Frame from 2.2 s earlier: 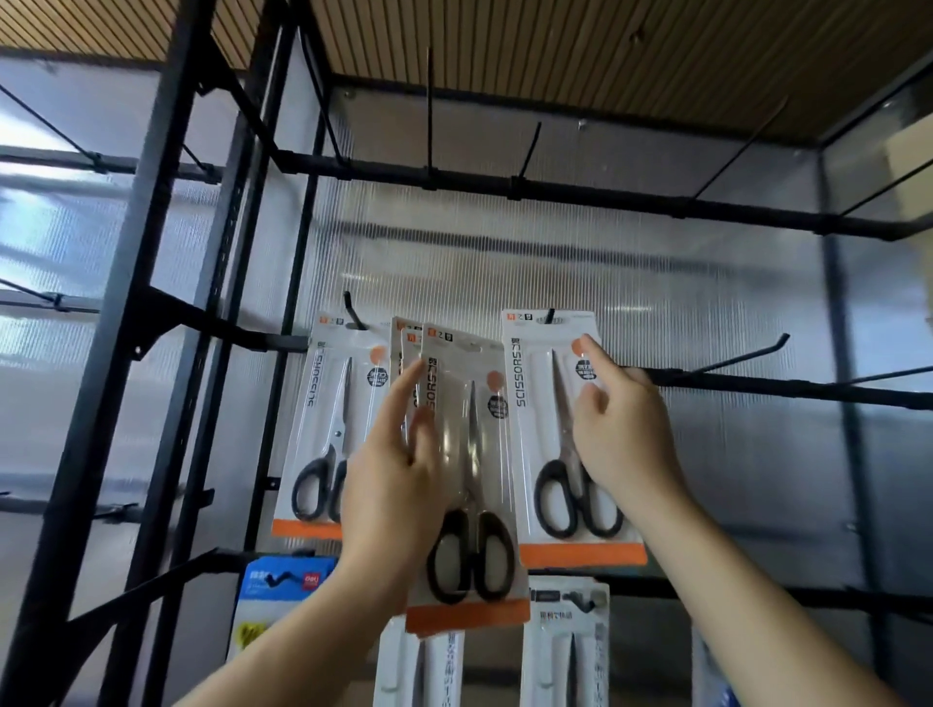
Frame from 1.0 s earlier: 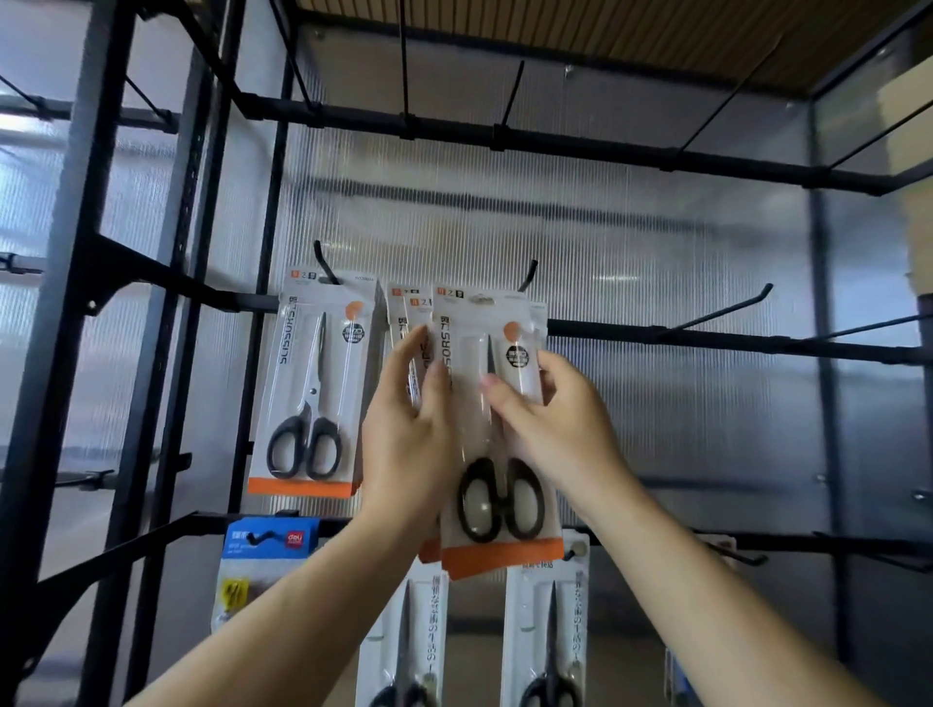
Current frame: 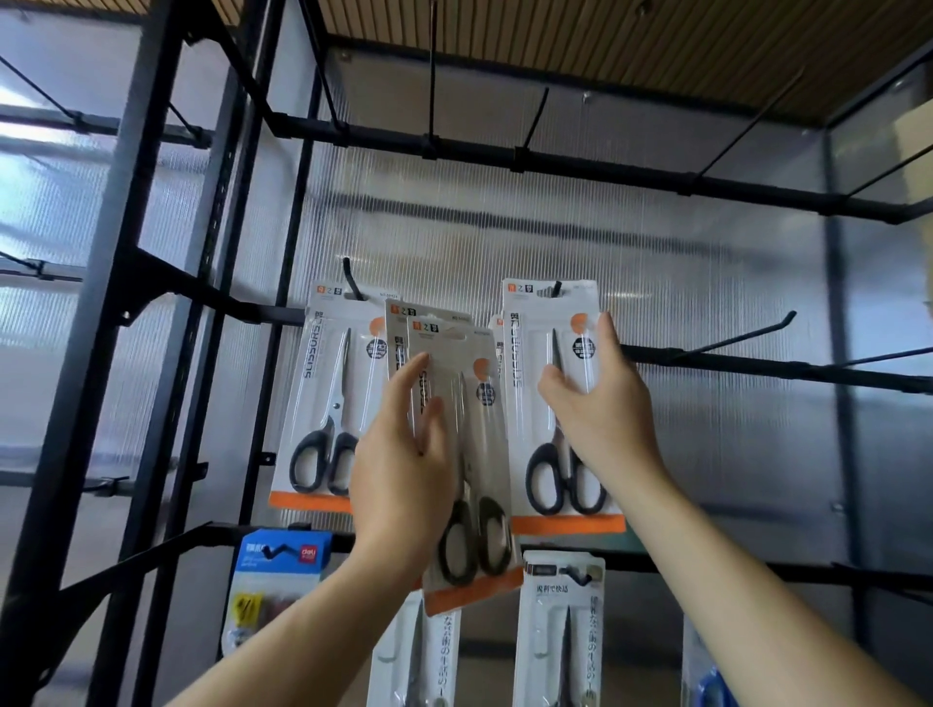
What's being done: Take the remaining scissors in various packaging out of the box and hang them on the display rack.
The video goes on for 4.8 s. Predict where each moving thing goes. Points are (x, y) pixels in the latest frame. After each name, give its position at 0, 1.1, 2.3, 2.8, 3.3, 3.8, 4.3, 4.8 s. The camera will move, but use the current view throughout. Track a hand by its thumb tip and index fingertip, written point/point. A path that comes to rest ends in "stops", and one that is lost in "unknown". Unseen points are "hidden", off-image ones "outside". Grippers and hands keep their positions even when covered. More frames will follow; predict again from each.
white and orange scissors pack: (557, 408) (559, 420) hidden (502, 388) hidden hidden hidden hidden
white and orange scissors pack: (465, 464) (453, 470) (551, 417) (562, 406) (550, 419) (552, 414) hidden hidden
white and orange scissors pack: (397, 335) (394, 347) (472, 401) (457, 424) (461, 426) (492, 430) (554, 405) (555, 422)
left hand: (431, 402)/(424, 348) (426, 413)/(420, 357) (463, 375)/(473, 317) (425, 381)/(444, 343) (433, 386)/(451, 345) (473, 409)/(463, 329) (540, 378)/(514, 295) (528, 393)/(507, 332)
right hand: (549, 367)/(597, 310) (547, 372)/(594, 320) (541, 350)/(577, 293) (555, 344)/(593, 285) (536, 360)/(570, 308) (548, 356)/(571, 310) (576, 319)/(598, 276) (574, 336)/(578, 298)

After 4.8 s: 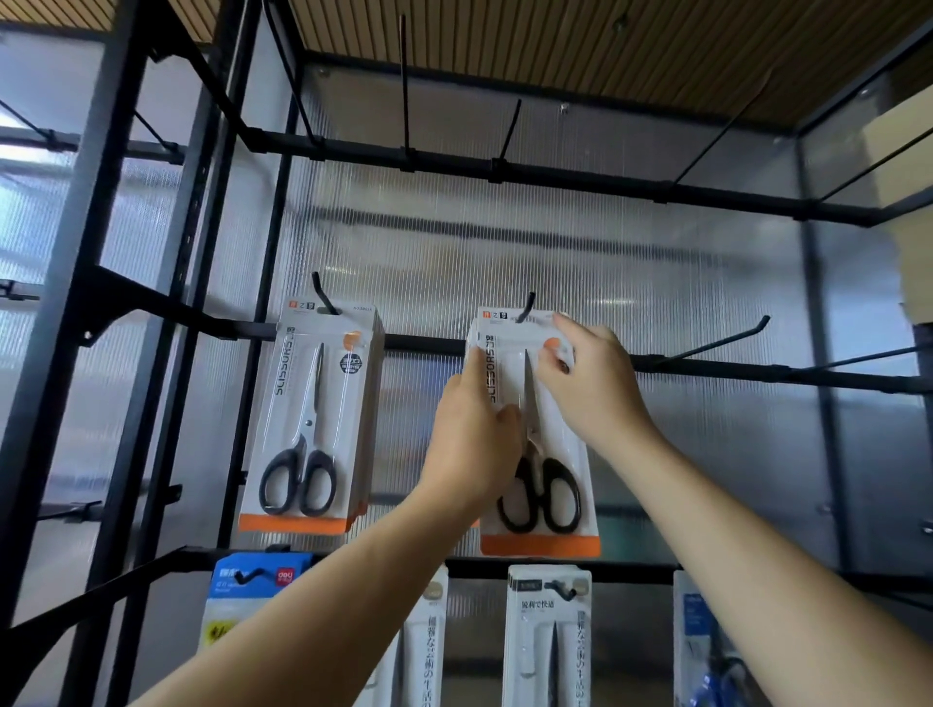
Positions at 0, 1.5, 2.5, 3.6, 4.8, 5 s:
left hand: (504, 404)/(482, 343) outside unknown
right hand: (549, 345)/(554, 306) outside outside outside outside outside

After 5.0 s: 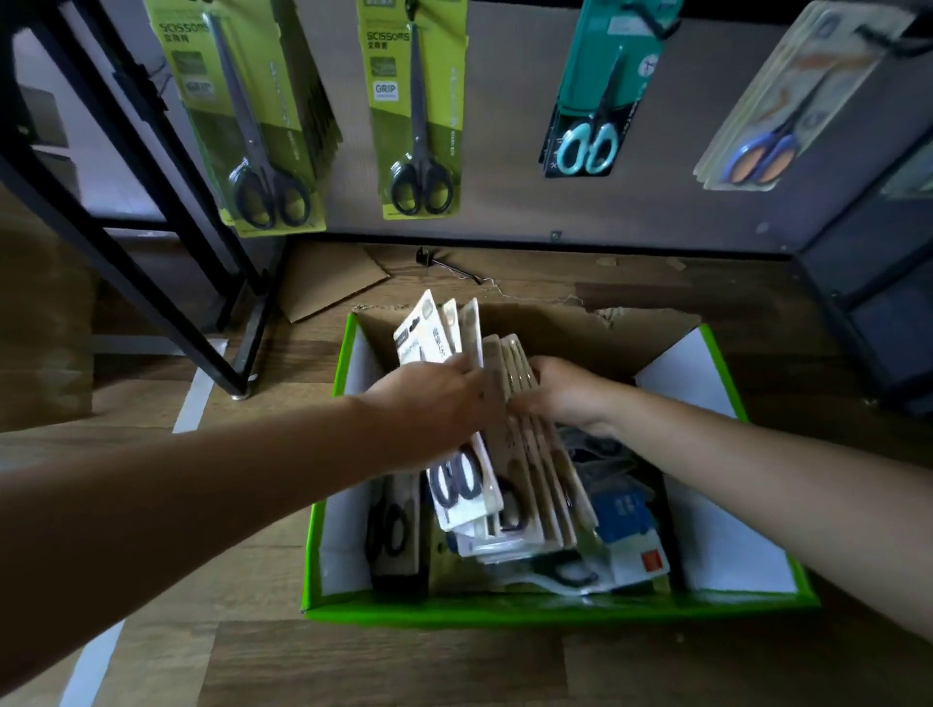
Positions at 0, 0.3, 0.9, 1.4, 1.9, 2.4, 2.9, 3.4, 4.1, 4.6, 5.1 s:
stack of white scissors packs: (488, 437) (581, 489) (584, 499) (556, 497) (533, 487) (536, 494) (576, 498) (575, 487) (585, 491) (585, 481) (556, 484)
white pack of black scissors: hidden hidden hidden hidden hidden hidden hidden hidden (575, 479) (614, 474) (605, 461)
left hand: (477, 418)/(518, 394) (563, 482)/(614, 463) (526, 488)/(572, 456) (432, 450)/(455, 446) (396, 501)/(425, 491) (433, 477)/(471, 468) (554, 476)/(580, 474) (546, 478)/(502, 415) (562, 453)/(536, 465) (514, 428)/(495, 399) (505, 429)/(481, 415)
right hand: (489, 405)/(494, 395) (559, 441)/(558, 418) (538, 437)/(569, 402) (537, 436)/(545, 362) (513, 434)/(472, 419) (488, 454)/(469, 439) (566, 454)/(597, 387) (585, 443)/(599, 439) (554, 437)/(557, 424) (577, 435)/(580, 406) (584, 424)/(582, 395)

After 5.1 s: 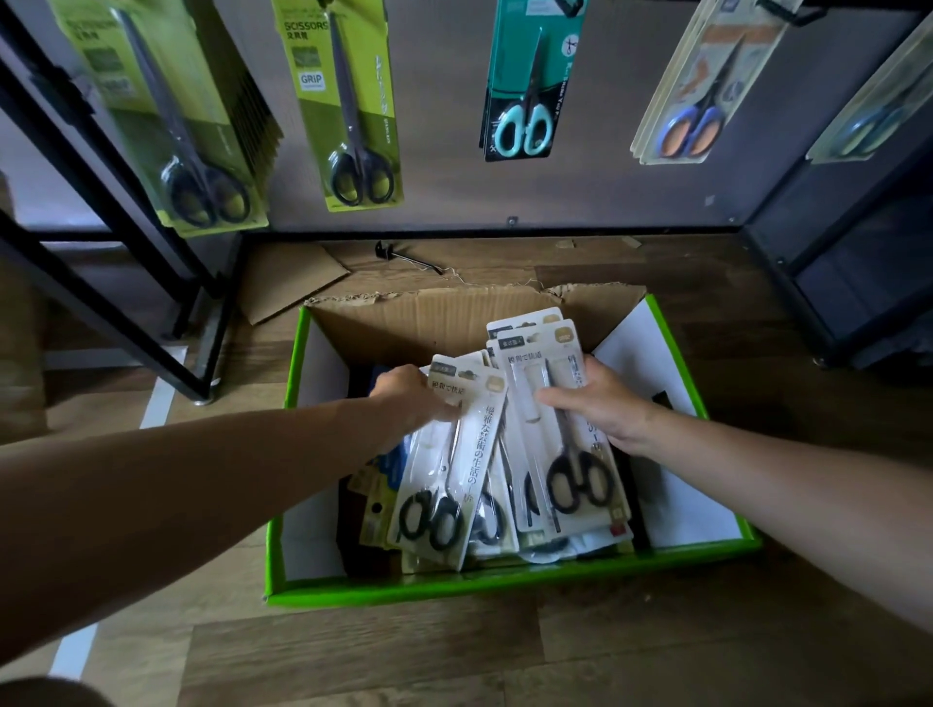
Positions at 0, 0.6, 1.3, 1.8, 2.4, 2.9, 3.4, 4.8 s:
stack of white scissors packs: (503, 452) (512, 440) (501, 369) (496, 304) (491, 174) outside outside outside
white pack of black scissors: (558, 430) (576, 404) (535, 364) (521, 290) (506, 141) outside outside outside
left hand: (462, 409)/(438, 397) (470, 410)/(442, 391) (474, 278)/(467, 315) (449, 158)/(495, 206) outside/(463, 88) outside outside outside
right hand: (534, 396)/(534, 370) (548, 369)/(553, 343) (499, 314)/(506, 301) (486, 231)/(494, 209) (486, 24)/(508, 7) outside outside unknown

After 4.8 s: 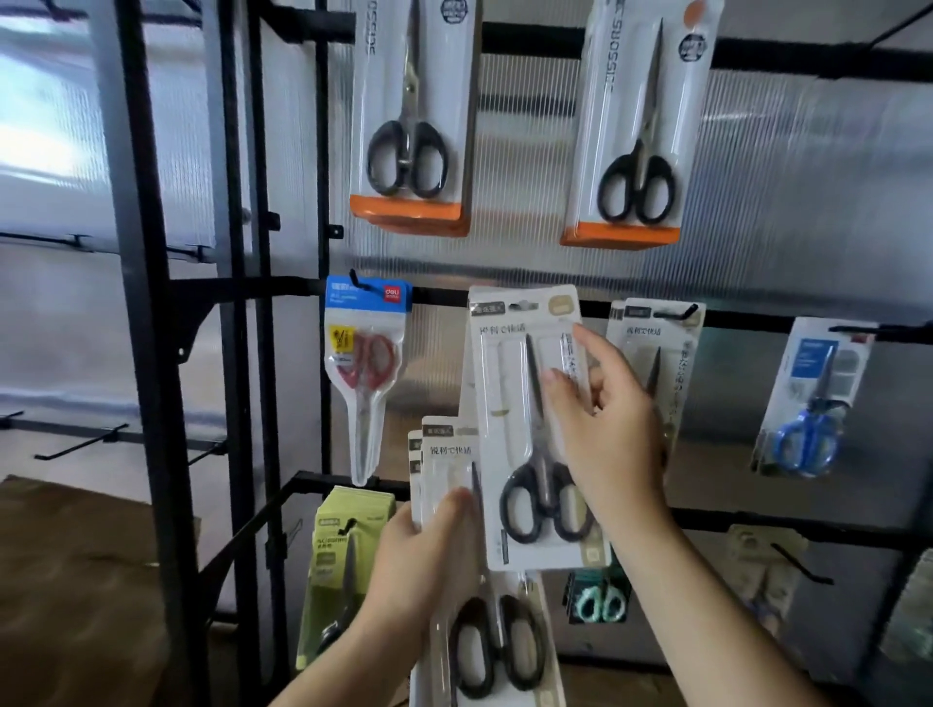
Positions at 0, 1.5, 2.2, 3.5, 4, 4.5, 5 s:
stack of white scissors packs: (481, 583) (453, 588) (456, 552) (421, 545) (458, 557) (449, 544) (428, 534)
white pack of black scissors: (536, 430) (499, 365) (499, 365) hidden hidden hidden hidden
white pack of black scissors: (485, 583) (458, 530) (508, 443) (497, 386) (501, 372) (501, 372) hidden
white pack of black scissors: hidden hidden (448, 545) (429, 551) (470, 551) (522, 441) (516, 410)
white pack of black scissors: hidden hidden hidden hidden hidden (452, 553) (428, 543)
white pack of black scissors: hidden hidden hidden hidden hidden (410, 401) (386, 393)
left hand: (464, 492)/(471, 506) (431, 454)/(440, 462) (430, 427)/(440, 437) (401, 435)/(410, 443) (437, 432)/(449, 453) (416, 437)/(434, 464) (391, 430)/(412, 459)
right hand: (553, 374)/(574, 326) (445, 464)/(479, 408) (497, 413)/(550, 340) (497, 388)/(541, 332) (448, 500)/(476, 427) (512, 403)/(569, 341) (506, 364)/(559, 313)

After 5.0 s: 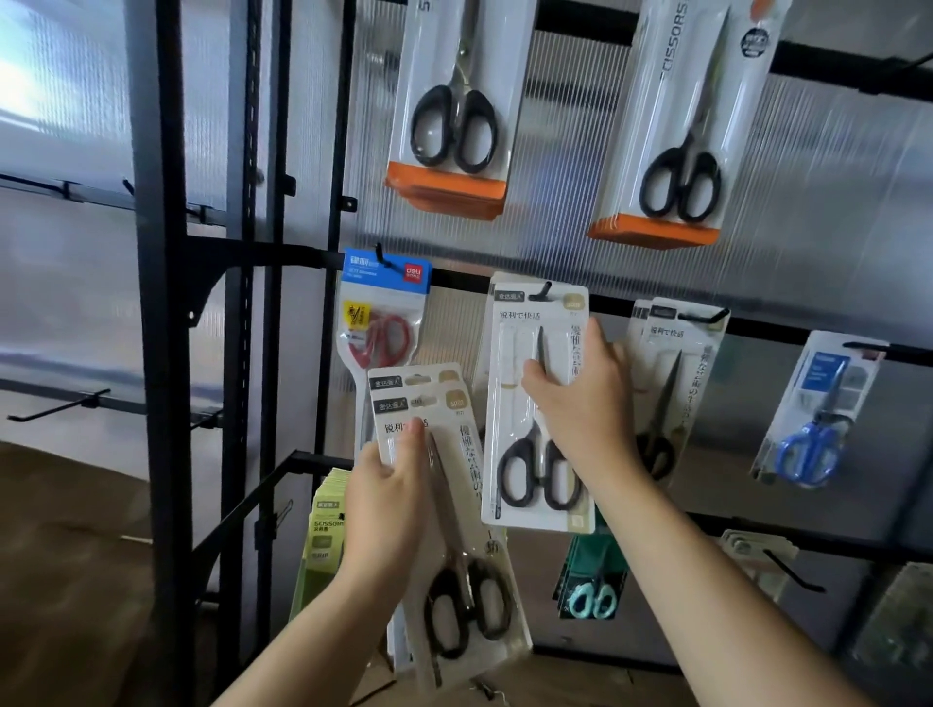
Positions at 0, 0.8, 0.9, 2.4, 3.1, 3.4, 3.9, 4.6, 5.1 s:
stack of white scissors packs: (445, 525) (469, 517) (472, 522) (540, 536) (652, 535) (627, 535) (623, 536) (632, 520) (619, 515)
white pack of black scissors: (539, 404) (530, 344) (530, 344) hidden hidden hidden hidden hidden hidden
white pack of black scissors: (453, 535) (476, 524) (482, 526) (535, 382) stops
white pack of black scissors: (408, 376) (436, 356) (439, 357) (543, 491) (738, 433) (708, 428) (679, 394) (663, 363) (651, 340)
white pack of black scissors: hidden hidden hidden hidden (650, 532) (630, 532) (627, 531) (712, 440) (710, 418)
left hand: (412, 415)/(429, 447) (436, 397)/(454, 419) (440, 396)/(460, 417) (515, 400)/(534, 435) (627, 437)/(626, 467) (605, 435)/(599, 480) (605, 434)/(604, 476) (593, 437)/(602, 478) (585, 428)/(590, 471)
right hand: (532, 356)/(587, 308) (456, 445)/(500, 370) (456, 454)/(500, 378) (543, 436)/(573, 381) (732, 392)/(783, 338) (702, 388)/(761, 340) (693, 394)/(729, 364) (712, 396)/(784, 336) (711, 373)/(780, 318)

